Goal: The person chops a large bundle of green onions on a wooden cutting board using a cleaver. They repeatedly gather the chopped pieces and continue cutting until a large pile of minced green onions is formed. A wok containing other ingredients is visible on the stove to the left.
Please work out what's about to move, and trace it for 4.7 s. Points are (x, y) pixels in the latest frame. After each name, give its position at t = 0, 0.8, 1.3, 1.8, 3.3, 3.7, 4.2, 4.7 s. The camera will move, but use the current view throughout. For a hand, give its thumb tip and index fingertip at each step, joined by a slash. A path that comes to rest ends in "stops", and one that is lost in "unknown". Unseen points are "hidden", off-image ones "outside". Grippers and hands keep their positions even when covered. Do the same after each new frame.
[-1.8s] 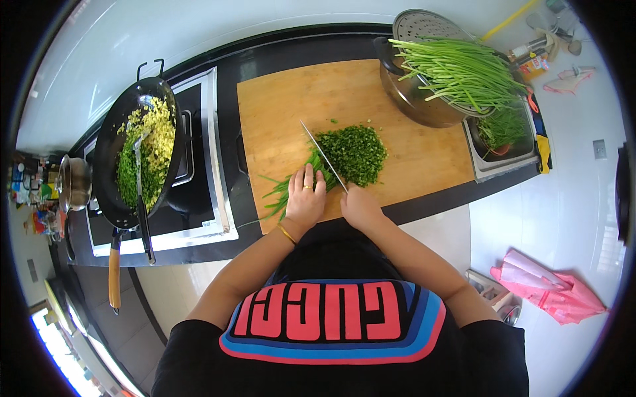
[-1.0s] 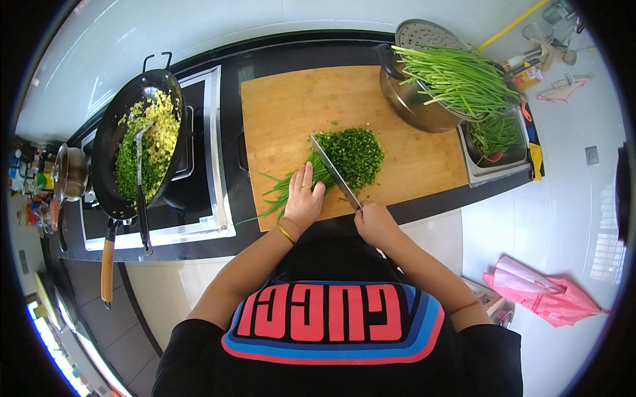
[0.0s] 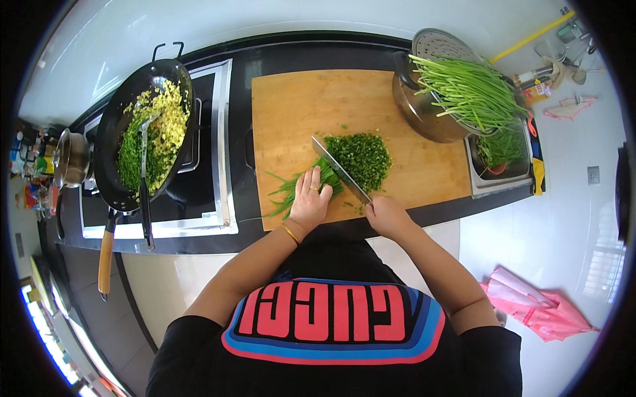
steel cleaver with wooden handle: (342, 172) (347, 159) (351, 177) (339, 172) (336, 171) (323, 153) (322, 153) (332, 157)
left hand: (325, 193)/(322, 190) (326, 191)/(323, 176) (326, 192)/(324, 178) (326, 198)/(325, 182) (326, 195)/(325, 182) (322, 190)/(322, 177) stops
right hand: (368, 206)/(374, 211) (366, 196)/(370, 200) (376, 211)/(383, 216) (362, 205)/(368, 210) (355, 212)/(358, 212) (339, 191)/(344, 194) (340, 190)/(346, 195) (349, 190)/(355, 195)

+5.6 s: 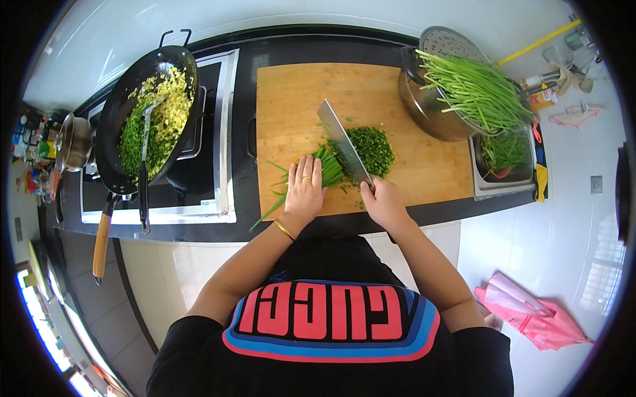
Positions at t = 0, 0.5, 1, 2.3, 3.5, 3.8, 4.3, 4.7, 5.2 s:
steel cleaver with wooden handle: (346, 147) (344, 163) (342, 164) (346, 152) (337, 153) (341, 144) (334, 148) (351, 159) (347, 167)
left hand: (325, 189)/(316, 159) (325, 195)/(323, 167) (325, 192)/(328, 173) stops
right hand: (361, 185)/(368, 193) (365, 199)/(371, 207) (363, 201)/(368, 204) (365, 190)/(370, 197) (355, 188)/(360, 191) (362, 183)/(367, 189) (353, 187)/(358, 191) (372, 195)/(378, 202) (367, 207)/(373, 212)

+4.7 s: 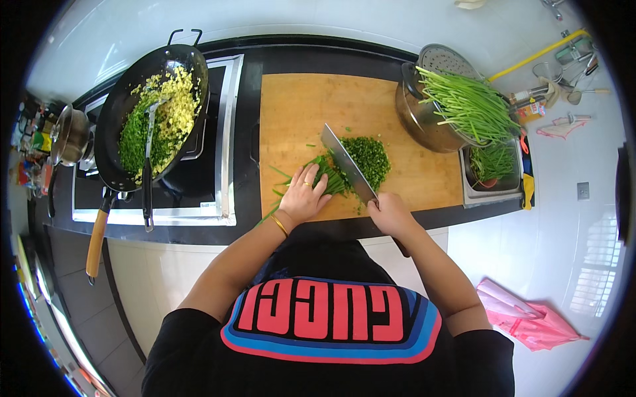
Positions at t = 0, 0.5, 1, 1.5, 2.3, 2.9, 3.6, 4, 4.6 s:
steel cleaver with wooden handle: (350, 167) (345, 175) (335, 169) (345, 156) (345, 178) (324, 149) (343, 171) (346, 174) (340, 174)
right hand: (369, 202)/(375, 208) (364, 212)/(369, 218) (353, 204)/(357, 208) (362, 194)/(365, 200) (364, 216)/(368, 223) (339, 187)/(343, 191) (359, 205)/(364, 212) (366, 212)/(374, 218) (358, 214)/(365, 218)

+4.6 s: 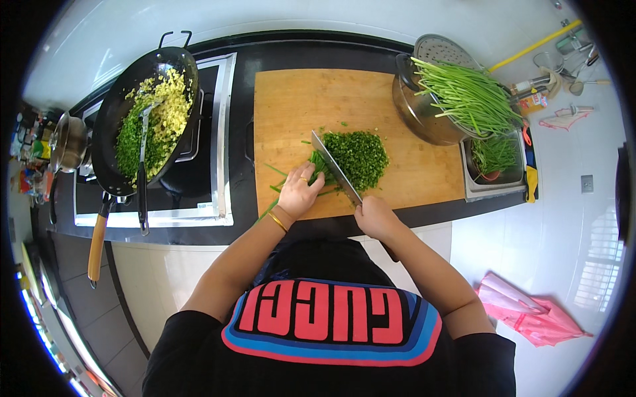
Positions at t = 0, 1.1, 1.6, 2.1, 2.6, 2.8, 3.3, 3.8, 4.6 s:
steel cleaver with wooden handle: (337, 170) (327, 160) (335, 165) (331, 169) (321, 158) (319, 156) (332, 145) (336, 145) (376, 138)
right hand: (356, 210)/(364, 214) (341, 193)/(347, 198) (356, 203)/(365, 210) (352, 204)/(360, 209) (341, 195)/(347, 198) (341, 194)/(346, 198) (344, 178)/(356, 178) (355, 181)/(355, 174) (394, 177)/(395, 155)

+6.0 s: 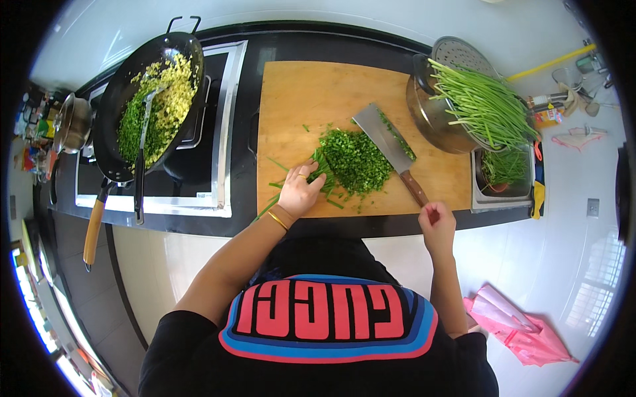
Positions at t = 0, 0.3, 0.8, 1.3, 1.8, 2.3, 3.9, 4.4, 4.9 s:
steel cleaver with wooden handle: (386, 139) (386, 139) (386, 139) (386, 139) (386, 140) (386, 138) (328, 160) (316, 152) (324, 140)
right hand: (419, 212)/(423, 211) (367, 192)/(369, 189) (331, 169)/(332, 170) (410, 268)/(419, 268) (406, 186)/(418, 178) (399, 176)/(406, 157) (348, 196)/(354, 197) (338, 188)/(344, 189) (337, 174)/(341, 177)

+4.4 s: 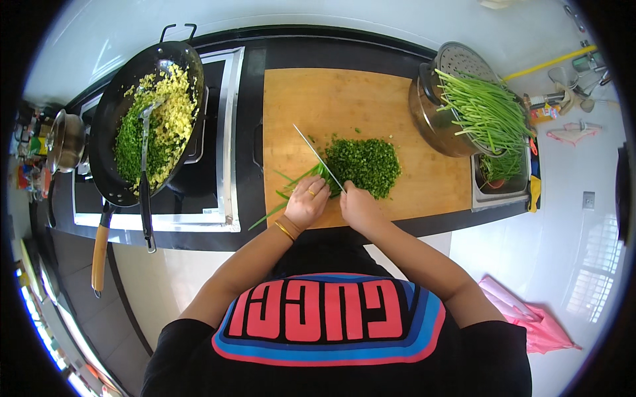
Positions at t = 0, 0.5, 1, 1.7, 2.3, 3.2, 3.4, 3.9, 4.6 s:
steel cleaver with wooden handle: (320, 160) (327, 148) (347, 167) (340, 173) (327, 160) (340, 145) (347, 138) (362, 152) (344, 179)
left hand: (327, 192)/(327, 186) (326, 188)/(325, 183) (327, 189)/(325, 184) (325, 187)/(325, 183) (326, 186)/(325, 182) (326, 188)/(325, 183) (326, 190)/(326, 185) (338, 206)/(330, 187) (323, 193)/(324, 183)
right hand: (344, 195)/(349, 195) (342, 181)/(346, 183) (364, 202)/(367, 205) (362, 209)/(366, 210) (346, 198)/(351, 200) (349, 182)/(352, 187) (356, 180)/(356, 184) (370, 195)/(370, 199) (367, 213)/(372, 218)

